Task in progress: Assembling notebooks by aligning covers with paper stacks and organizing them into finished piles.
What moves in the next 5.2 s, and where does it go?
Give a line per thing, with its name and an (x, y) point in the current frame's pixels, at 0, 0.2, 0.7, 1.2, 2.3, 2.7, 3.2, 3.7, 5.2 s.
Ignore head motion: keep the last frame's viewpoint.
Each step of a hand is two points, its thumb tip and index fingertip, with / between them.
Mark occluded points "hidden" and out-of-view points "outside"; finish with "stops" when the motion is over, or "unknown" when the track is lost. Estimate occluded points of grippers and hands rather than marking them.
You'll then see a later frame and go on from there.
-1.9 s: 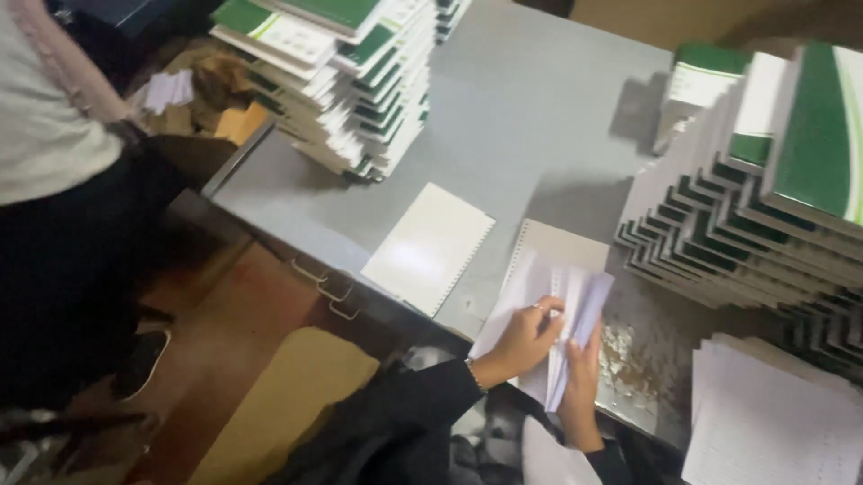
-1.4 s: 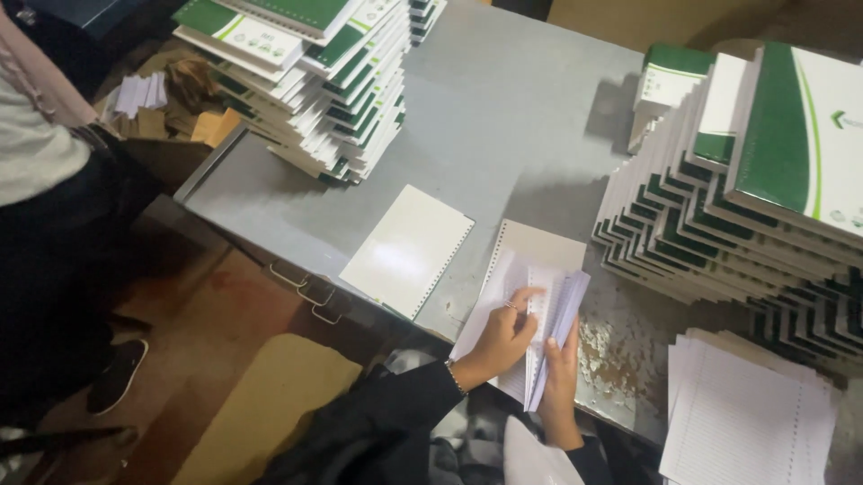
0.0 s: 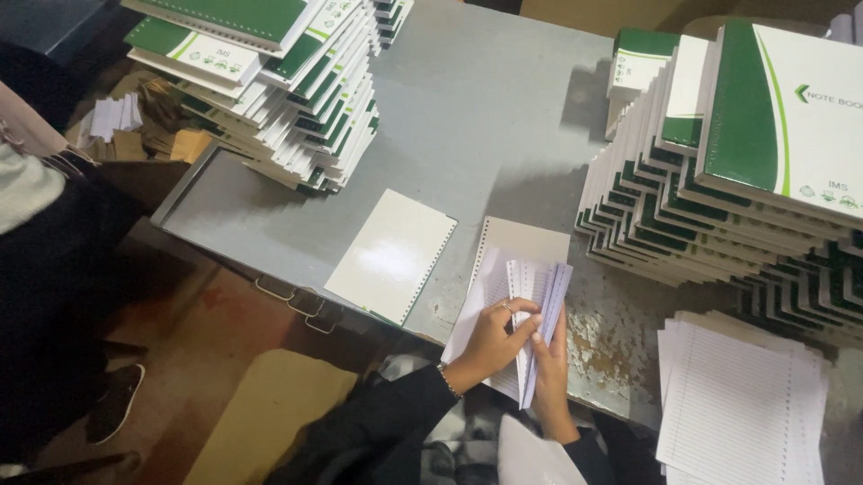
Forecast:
punched cardboard back cover: (515, 271) (515, 271) (515, 271) (515, 271) (515, 271) (515, 271) (515, 271) (515, 271) (518, 302)
stack of punched notebook pages: (519, 326) (520, 327) (521, 326) (520, 327) (521, 326) (524, 325) (518, 325) (516, 329) (609, 332)
loose lined sheet: hidden hidden hidden hidden hidden hidden (543, 315) (634, 355) (762, 448)
left hand: (539, 318)/(540, 312) (539, 318)/(541, 311) (539, 317)/(540, 310) (532, 314)/(538, 313) (533, 317)/(536, 313) (524, 312)/(522, 305) (527, 317)/(521, 281) (473, 298)/(477, 279) (475, 318)/(502, 284)
right hand: (534, 332)/(557, 299) (534, 332)/(559, 301) (537, 332)/(559, 301) (533, 333)/(558, 300) (535, 331)/(559, 301) (548, 332)/(577, 305) (534, 348)/(548, 319) (662, 393)/(663, 395) (636, 402)/(642, 397)

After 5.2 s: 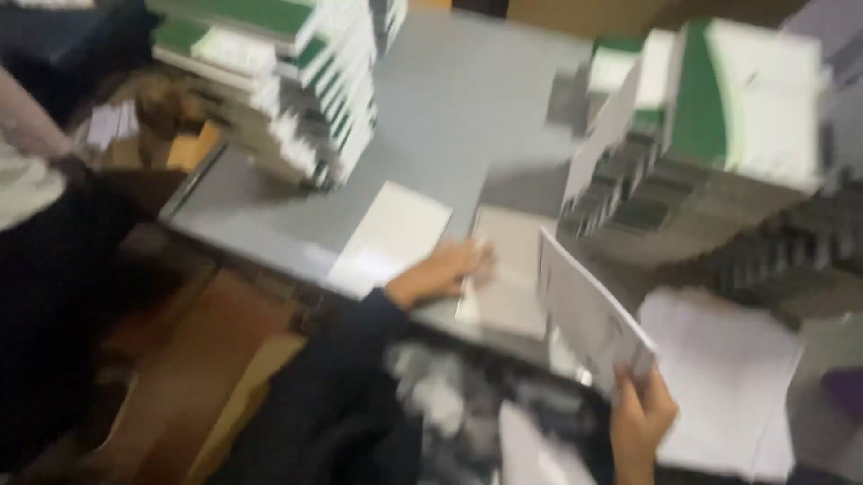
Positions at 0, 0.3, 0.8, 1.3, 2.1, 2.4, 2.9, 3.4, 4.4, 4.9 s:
punched cardboard back cover: (507, 272) (497, 280) (505, 305) stops
stack of punched notebook pages: (591, 310) (639, 336) (530, 322) (504, 317) (532, 300) (516, 303) (495, 274) (522, 280) (499, 315) (512, 304)
left hand: (468, 302)/(492, 271) (496, 343)/(500, 304) (495, 337)/(511, 322) (467, 332)/(467, 320) (473, 289)/(487, 280) (468, 304)/(469, 296) (463, 295)/(458, 276) (451, 292)/(472, 304) (450, 313)/(455, 311) (457, 287)/(458, 274)
right hand: (618, 371)/(623, 367) (673, 382)/(688, 371) (522, 394)/(530, 337) (465, 369)/(469, 347) (579, 328)/(579, 318) (557, 329)/(558, 319) (481, 369)/(488, 319) (556, 309)/(553, 300) (551, 342)/(546, 342) (555, 331)/(562, 320)

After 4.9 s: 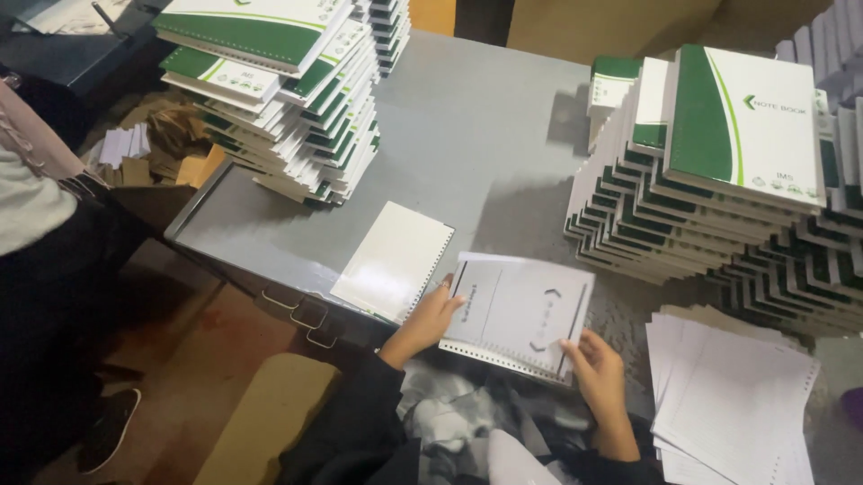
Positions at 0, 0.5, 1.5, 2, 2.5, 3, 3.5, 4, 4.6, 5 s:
left hand: (463, 298)/(464, 284) (472, 306)/(480, 287) (460, 301)/(469, 288) (455, 311)/(450, 294) (455, 318)/(449, 302) (451, 317)/(446, 302) (452, 318)/(447, 302) (453, 315)/(448, 301) stops
right hand: (563, 344)/(570, 333) (573, 346)/(574, 324) (572, 349)/(573, 339) (570, 354)/(582, 337) (566, 362)/(579, 347) (565, 365)/(579, 346) (565, 365)/(577, 349) (567, 363)/(579, 348) (563, 365)/(577, 349) (567, 359)/(578, 348)

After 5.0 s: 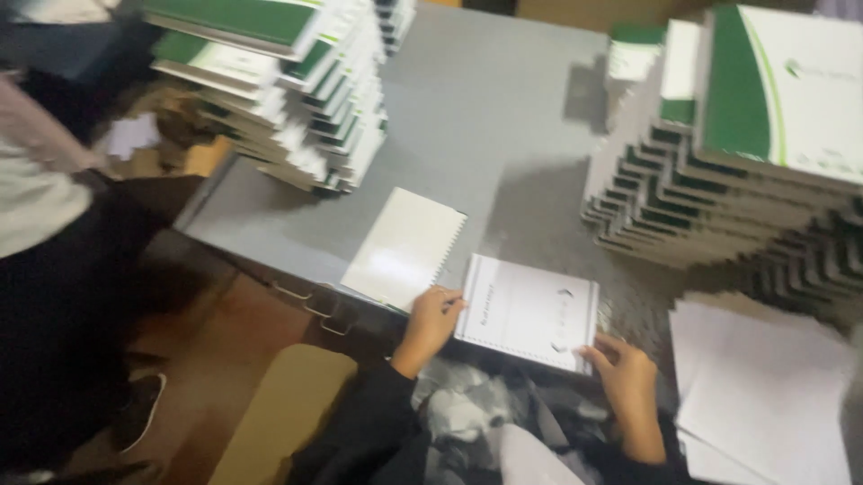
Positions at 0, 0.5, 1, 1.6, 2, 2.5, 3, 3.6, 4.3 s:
green and white front cover: (403, 252) (403, 254) (402, 244) (545, 308) (538, 311) (532, 315) (536, 312) (522, 356) (548, 337)
stack of punched notebook pages: (529, 313) (528, 316) (528, 316) (534, 315) (532, 313) (528, 318) (531, 316) (517, 361) (549, 327)
left hand: (464, 301)/(463, 293) (429, 333)/(403, 266) (369, 289)/(369, 280) (465, 318)/(460, 294) (473, 332)/(463, 307) (467, 334)/(460, 311) (468, 333)/(470, 346) (449, 376)/(442, 388) (461, 326)/(471, 306)
right hand: (585, 349)/(596, 337) (603, 341)/(604, 330) (534, 363)/(517, 346) (613, 338)/(626, 315) (587, 330)/(610, 308) (579, 333)/(600, 313) (591, 335)/(631, 316) (581, 406)/(598, 397) (598, 367)/(604, 358)

